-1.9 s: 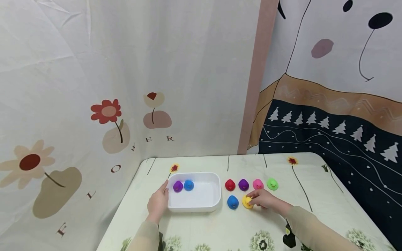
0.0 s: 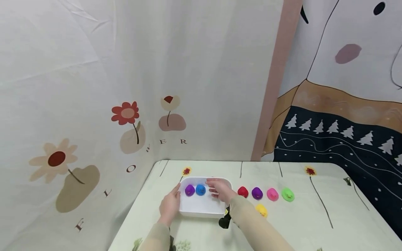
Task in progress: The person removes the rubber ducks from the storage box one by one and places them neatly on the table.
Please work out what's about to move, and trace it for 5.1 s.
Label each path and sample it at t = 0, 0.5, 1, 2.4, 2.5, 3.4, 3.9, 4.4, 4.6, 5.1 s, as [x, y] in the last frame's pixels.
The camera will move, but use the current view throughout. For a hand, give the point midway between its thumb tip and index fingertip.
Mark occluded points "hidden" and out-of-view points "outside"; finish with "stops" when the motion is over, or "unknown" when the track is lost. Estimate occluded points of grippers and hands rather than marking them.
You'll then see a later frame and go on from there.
blue rubber duck: [200, 190] [200, 190] [200, 189] [202, 189] [203, 189] [212, 188] [217, 189] [229, 191] [234, 190] [250, 191]
right hand: [201, 182] [197, 185] [196, 188] [197, 190] [197, 190] [205, 187] [211, 189] [223, 190] [229, 189] [245, 190]

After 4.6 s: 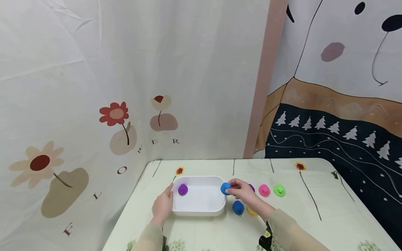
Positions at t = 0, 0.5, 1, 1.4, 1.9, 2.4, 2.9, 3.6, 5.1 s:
blue rubber duck: [226, 188] [241, 188] [253, 193] [261, 197] [268, 204] [268, 206] stops
right hand: [221, 188] [237, 187] [249, 192] [257, 197] [263, 204] [264, 207] [264, 208] [251, 192] [183, 186]

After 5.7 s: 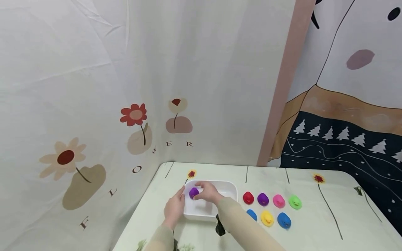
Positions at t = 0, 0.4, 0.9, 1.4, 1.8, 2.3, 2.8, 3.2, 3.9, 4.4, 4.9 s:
purple rubber duck: [194, 193] [194, 193] [194, 195] [195, 198] [196, 197] [197, 194] [201, 194] [205, 195] [214, 194] [220, 196] [232, 191]
right hand: [188, 193] [187, 195] [187, 196] [187, 200] [188, 198] [190, 196] [194, 197] [198, 198] [208, 197] [214, 198] [226, 193]

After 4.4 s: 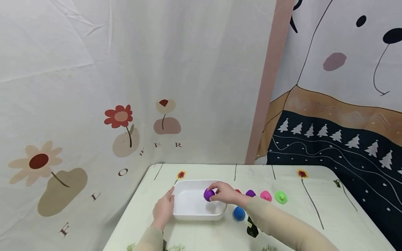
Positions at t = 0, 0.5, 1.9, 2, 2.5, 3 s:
purple rubber duck: [209, 195] [222, 189] [267, 196] [271, 198] [282, 206] [285, 211]
right hand: [203, 197] [216, 191] [262, 197] [266, 199] [278, 206] [281, 211]

